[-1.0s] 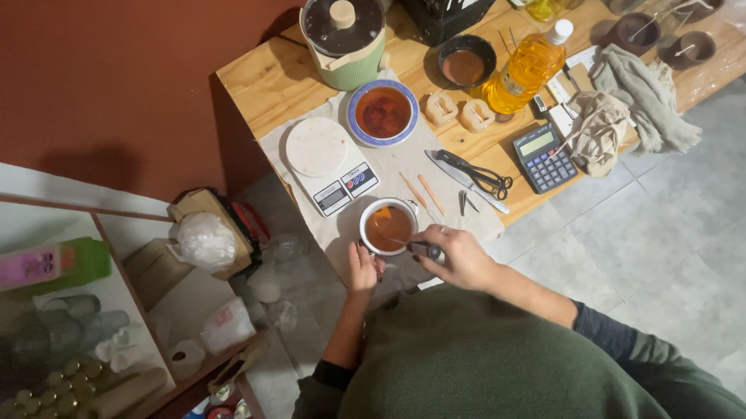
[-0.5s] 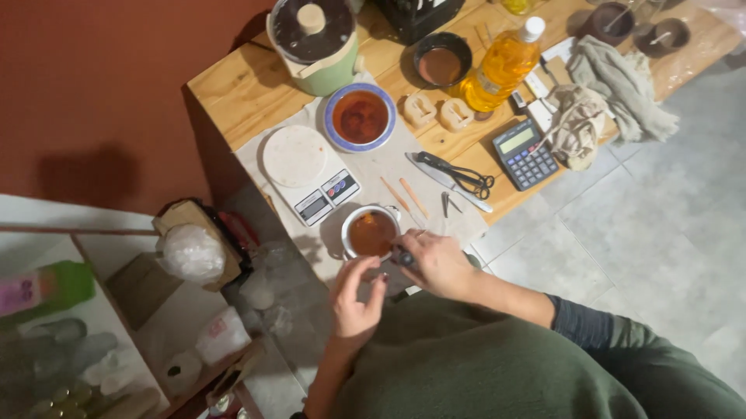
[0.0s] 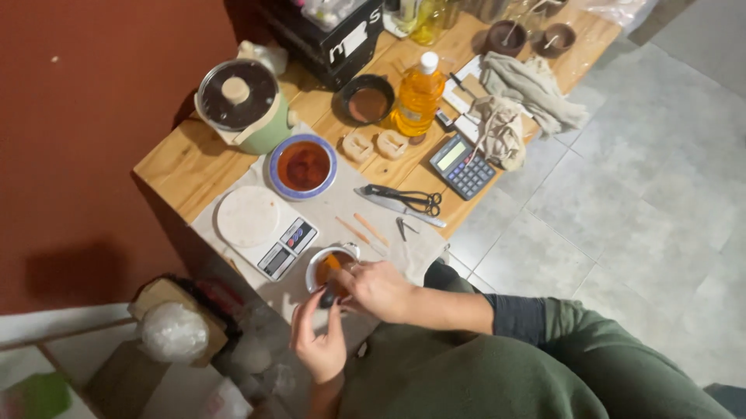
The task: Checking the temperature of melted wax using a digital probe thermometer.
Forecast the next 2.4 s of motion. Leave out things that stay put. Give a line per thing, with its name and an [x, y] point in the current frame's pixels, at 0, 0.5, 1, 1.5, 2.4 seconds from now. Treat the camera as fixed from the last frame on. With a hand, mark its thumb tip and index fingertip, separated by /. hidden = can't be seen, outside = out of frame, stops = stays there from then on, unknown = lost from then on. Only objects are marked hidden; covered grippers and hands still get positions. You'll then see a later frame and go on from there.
black digital probe thermometer: [329, 296] [302, 301] [312, 325] [316, 309] [329, 287]
thin translucent plastic probe sleeve: hidden hidden hidden [476, 41] [382, 226]
left hand: [337, 302]/[324, 289] [310, 304]/[298, 295] [319, 315]/[308, 315] [325, 306]/[304, 302] [338, 289]/[322, 275]
right hand: [343, 307]/[341, 279] [488, 101]/[489, 99] [448, 83]/[453, 77] [488, 66]/[493, 61] [406, 238]/[402, 236]

